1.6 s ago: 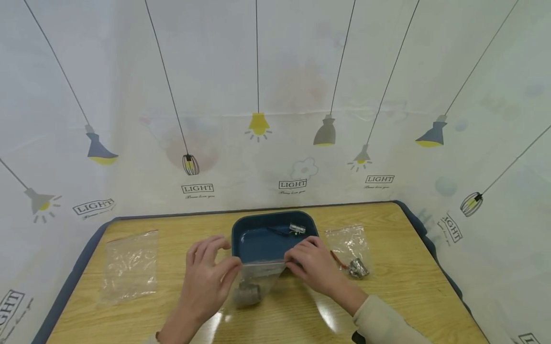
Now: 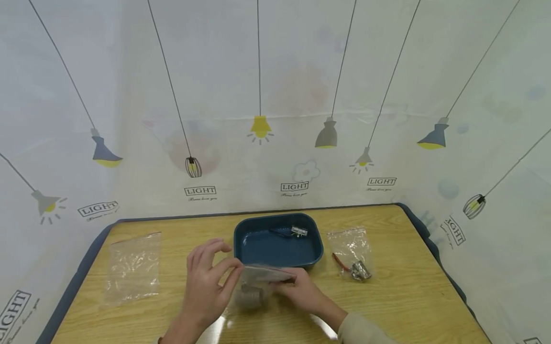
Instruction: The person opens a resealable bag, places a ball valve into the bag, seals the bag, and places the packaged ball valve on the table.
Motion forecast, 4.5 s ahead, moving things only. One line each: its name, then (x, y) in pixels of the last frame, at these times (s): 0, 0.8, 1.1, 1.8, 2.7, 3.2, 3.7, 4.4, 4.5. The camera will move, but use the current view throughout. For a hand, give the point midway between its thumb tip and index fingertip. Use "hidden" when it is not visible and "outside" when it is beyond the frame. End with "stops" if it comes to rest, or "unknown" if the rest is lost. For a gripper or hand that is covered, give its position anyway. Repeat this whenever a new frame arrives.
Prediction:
clear zip bag containing a large ball valve: (258, 289) (272, 294) (281, 301) (305, 303) (315, 302) (317, 307) stops
left hand: (244, 262) (244, 268) (252, 271) (243, 265) (239, 268) (232, 271) (209, 267) (183, 259) (181, 258)
right hand: (270, 276) (285, 275) (294, 283) (318, 287) (331, 278) (334, 266) (329, 244) (295, 240) (293, 242)

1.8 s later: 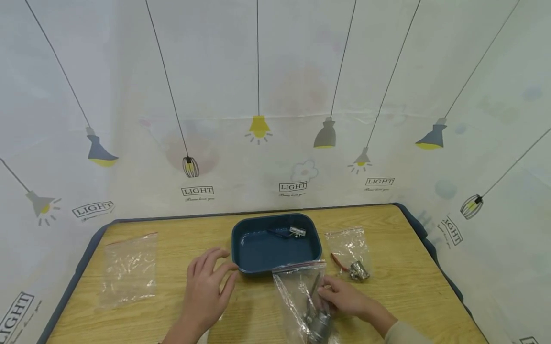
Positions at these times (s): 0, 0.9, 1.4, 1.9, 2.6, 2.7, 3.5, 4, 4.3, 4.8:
clear zip bag containing a large ball valve: (306, 305) (315, 304) (317, 308) stops
clear zip bag with red seal line: (130, 269) (130, 269) (130, 269) (130, 269) (130, 269) (130, 269) (129, 271) (130, 278) (131, 281) (136, 283)
left hand: (241, 266) (237, 269) (231, 272) (207, 268) (180, 260) (178, 259) (170, 251) (174, 258) (176, 259) (180, 260)
right hand: (317, 288) (330, 279) (332, 267) (328, 244) (294, 240) (291, 242) (276, 253) (273, 258) (269, 261) (266, 263)

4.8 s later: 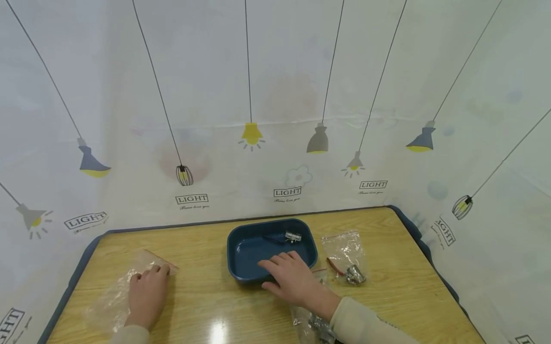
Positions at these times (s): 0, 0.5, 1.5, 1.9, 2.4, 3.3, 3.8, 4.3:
clear zip bag with red seal line: (129, 293) (153, 290) (200, 308) (213, 311) (223, 307) (231, 303) stops
left hand: (175, 269) (191, 267) (216, 283) (222, 289) (230, 280) (235, 277) (236, 274) (234, 270)
right hand: (262, 269) (260, 270) (246, 275) (234, 284) (238, 285) (246, 276) (244, 279) (243, 281)

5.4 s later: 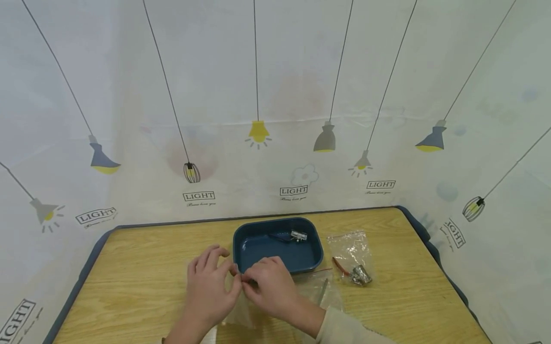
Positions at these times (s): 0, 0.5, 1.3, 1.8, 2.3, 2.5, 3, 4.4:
right hand: (244, 277) (243, 273) (244, 273) (245, 275) (248, 272) (247, 273) (246, 274) (264, 282)

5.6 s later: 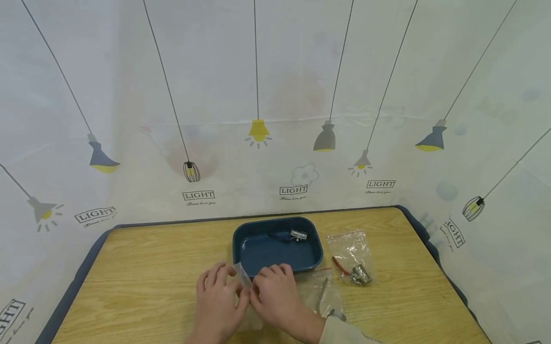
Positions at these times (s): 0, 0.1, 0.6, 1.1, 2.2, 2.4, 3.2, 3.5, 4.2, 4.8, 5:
small metal ball valve with blue handle: (298, 236) (298, 236) (298, 236) (298, 236) (298, 236) (298, 236) hidden hidden hidden (287, 256) (286, 258)
left hand: (246, 290) (245, 291) (233, 293) stops
right hand: (255, 285) (256, 284) (271, 280) (271, 283) (273, 258) (279, 247) (291, 234) (293, 237) (292, 240) (280, 248) (283, 253)

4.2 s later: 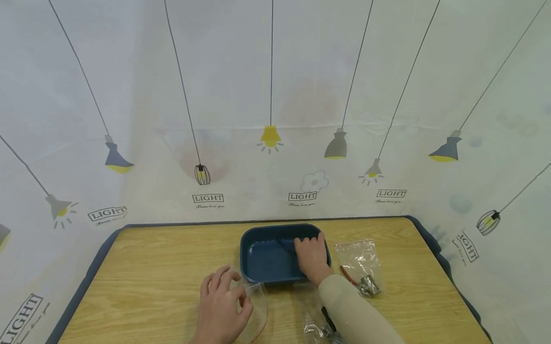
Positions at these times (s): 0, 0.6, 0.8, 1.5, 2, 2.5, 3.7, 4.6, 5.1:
small metal ball valve with blue handle: hidden (294, 262) (294, 265) (287, 263) (286, 264) (290, 260) (260, 292) (255, 300) (254, 302)
left hand: (245, 297) (245, 297) (244, 297) (243, 297) (243, 296) (242, 295) (247, 283) stops
right hand: (299, 246) (287, 253) (290, 259) (287, 257) (285, 255) (289, 254) (264, 280) (256, 294) (250, 296)

